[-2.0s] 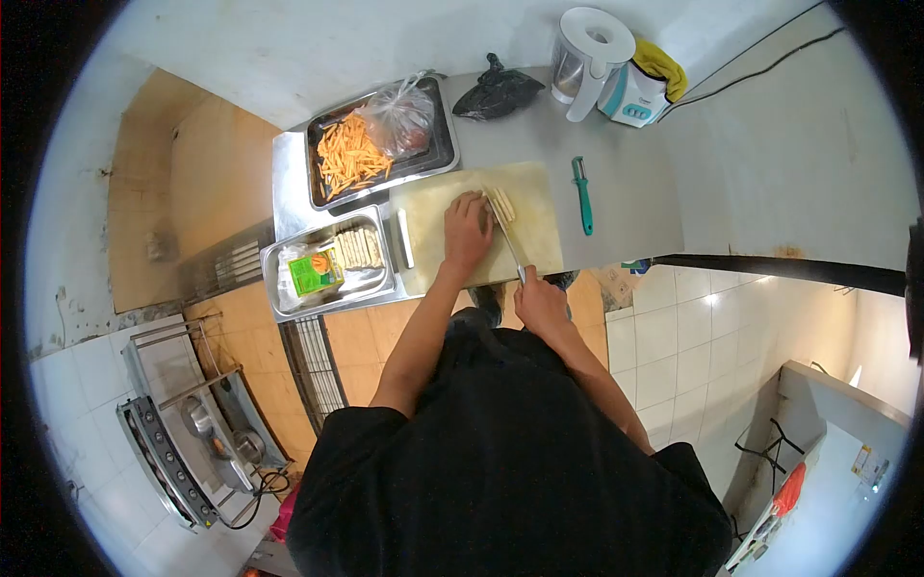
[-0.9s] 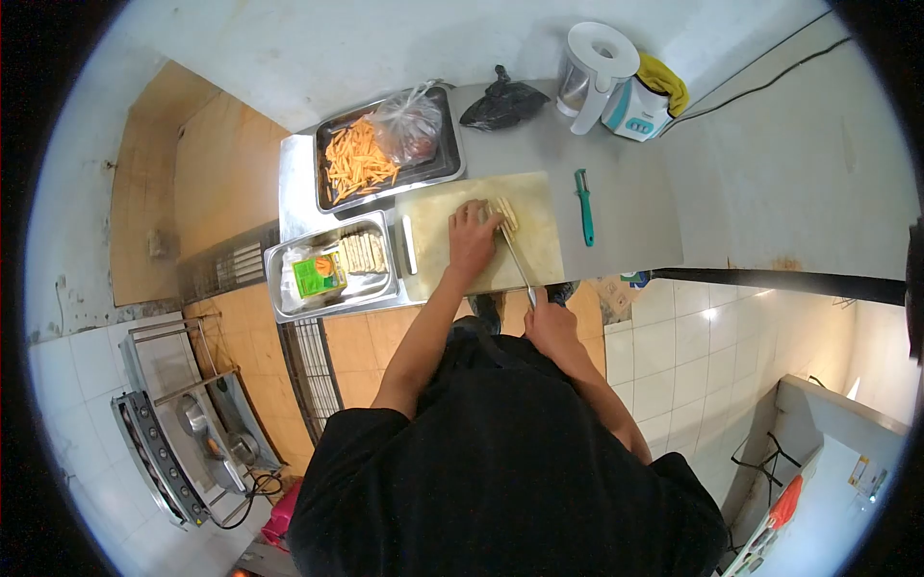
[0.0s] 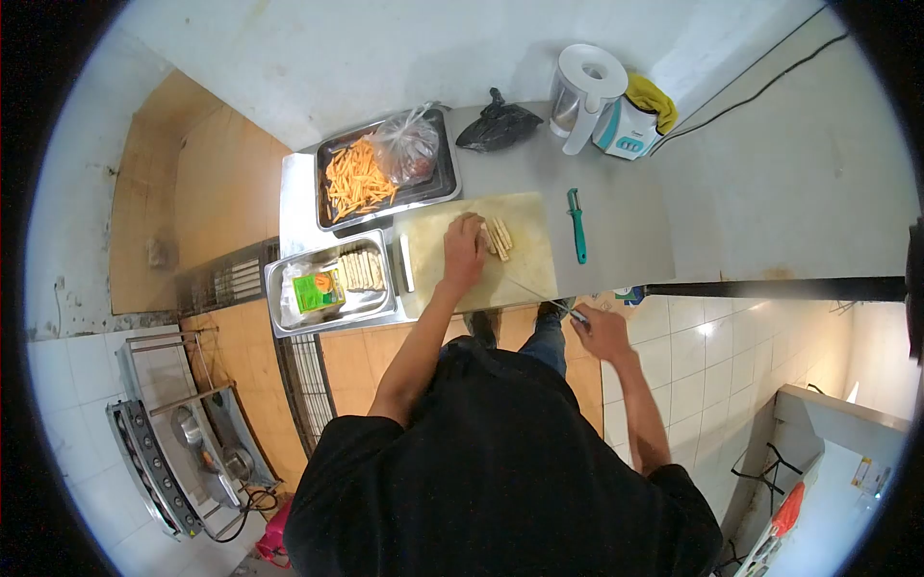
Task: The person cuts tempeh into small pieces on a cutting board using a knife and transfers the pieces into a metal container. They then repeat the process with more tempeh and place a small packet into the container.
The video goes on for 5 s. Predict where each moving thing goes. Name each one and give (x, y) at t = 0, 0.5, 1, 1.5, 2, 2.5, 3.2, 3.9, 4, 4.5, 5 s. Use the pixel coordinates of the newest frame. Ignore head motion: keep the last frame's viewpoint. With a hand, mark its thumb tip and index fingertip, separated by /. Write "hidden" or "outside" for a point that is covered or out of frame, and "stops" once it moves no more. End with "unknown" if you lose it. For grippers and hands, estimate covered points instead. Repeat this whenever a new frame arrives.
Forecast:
kitchen knife with silver handle: (549, 300) (536, 256) (532, 251) (518, 268) (498, 256) stops
left hand: (482, 234)/(482, 219) (491, 219)/(496, 207) (490, 217)/(493, 202) (478, 244)/(478, 228) stops
right hand: (570, 319)/(576, 309) (563, 253)/(571, 244) (563, 246)/(574, 238) (524, 300)/(535, 297) (505, 295)/(516, 294) stops

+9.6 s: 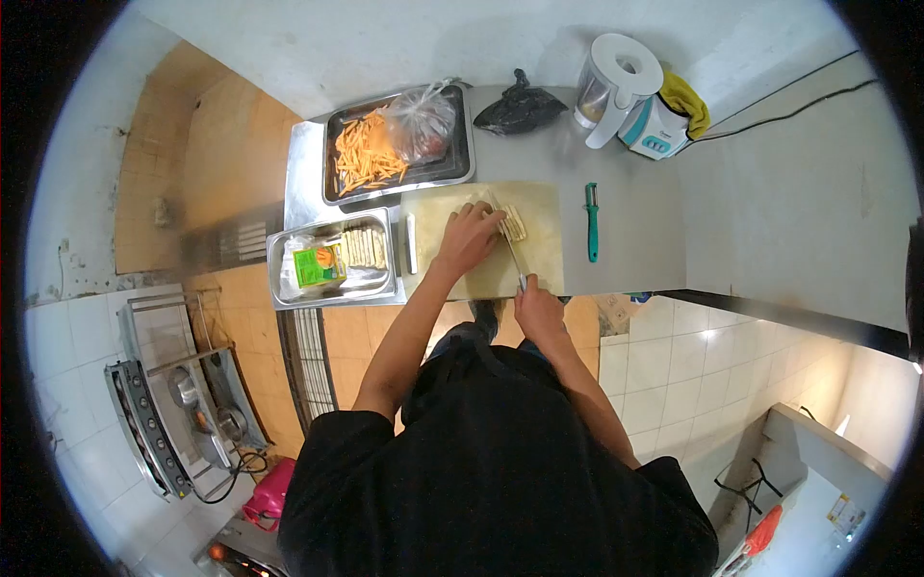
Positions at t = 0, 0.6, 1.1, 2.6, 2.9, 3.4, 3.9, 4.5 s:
kitchen knife with silver handle: (513, 251) (513, 251) (519, 266) (537, 257) (552, 259) (536, 253) (538, 254) (542, 264)
left hand: (492, 234)/(503, 209) (495, 227)/(501, 216) (497, 225)/(500, 217) (529, 236)/(496, 195) (523, 243)/(517, 201) (516, 241)/(512, 210) stops
right hand: (516, 290)/(530, 281) (517, 290)/(530, 282) (526, 307)/(539, 301) (537, 293)/(546, 269) (548, 292)/(557, 270) (546, 295)/(546, 260) (548, 294)/(545, 259) (553, 303)/(550, 268)

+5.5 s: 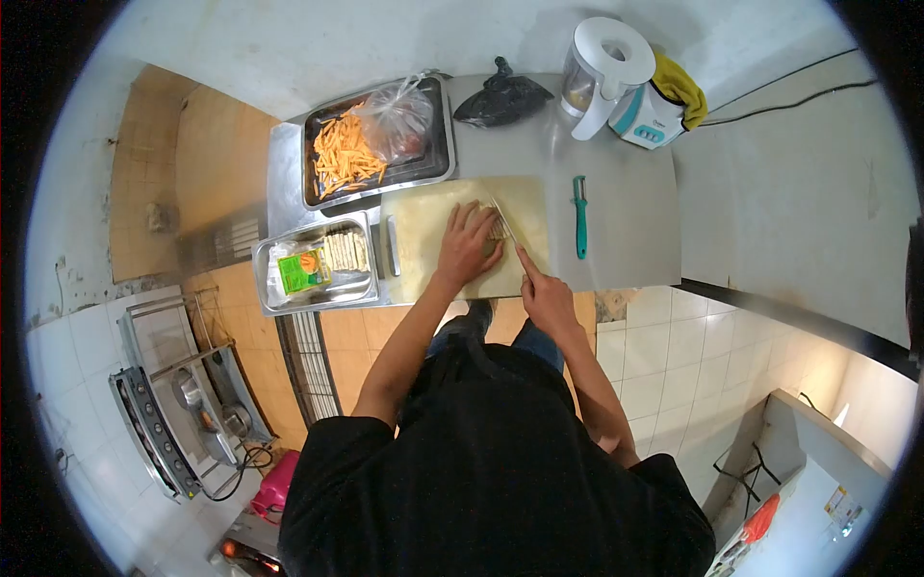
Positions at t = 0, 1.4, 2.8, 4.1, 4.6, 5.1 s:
kitchen knife with silver handle: (515, 242) (512, 235) (549, 264) (536, 278) (519, 252) (509, 259)
left hand: (500, 239)/(496, 211) (500, 240)/(495, 210) (482, 226)/(467, 196) (497, 228)/(473, 194) (485, 236)/(490, 197) (488, 235)/(484, 208)
right hand: (527, 277)/(521, 240) (528, 276)/(522, 240) (555, 306)/(560, 269) (530, 307)/(547, 272) (529, 304)/(536, 268) (516, 303)/(521, 267)

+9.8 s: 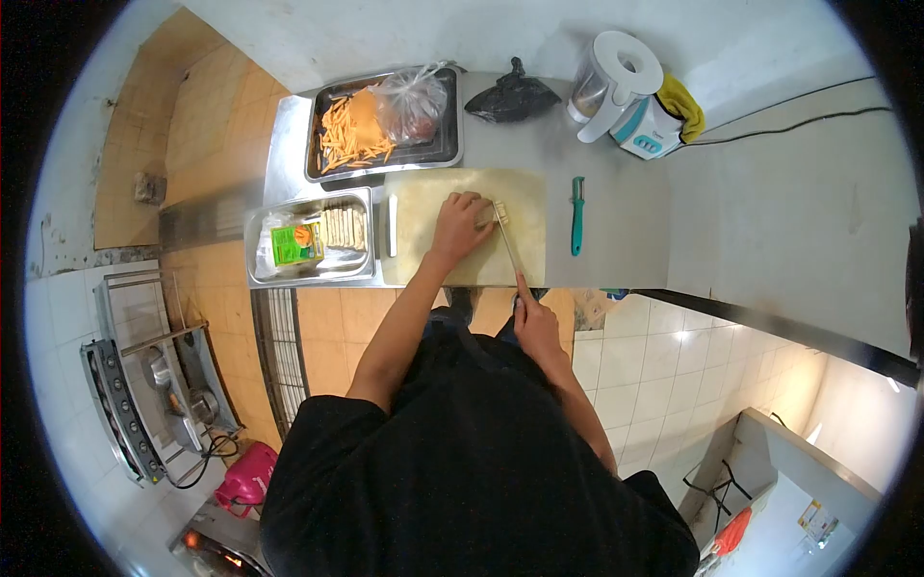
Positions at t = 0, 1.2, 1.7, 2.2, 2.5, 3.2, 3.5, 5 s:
kitchen knife with silver handle: (514, 260) (530, 263) (501, 231) (500, 229) (499, 226) (496, 219) (496, 219) (528, 298)
right hand: (517, 300)/(522, 265) (538, 317)/(542, 280) (512, 276)/(514, 239) (508, 274)/(511, 239) (506, 266)/(508, 231) (501, 254)/(502, 219) (502, 254)/(502, 218) (545, 345)/(544, 310)

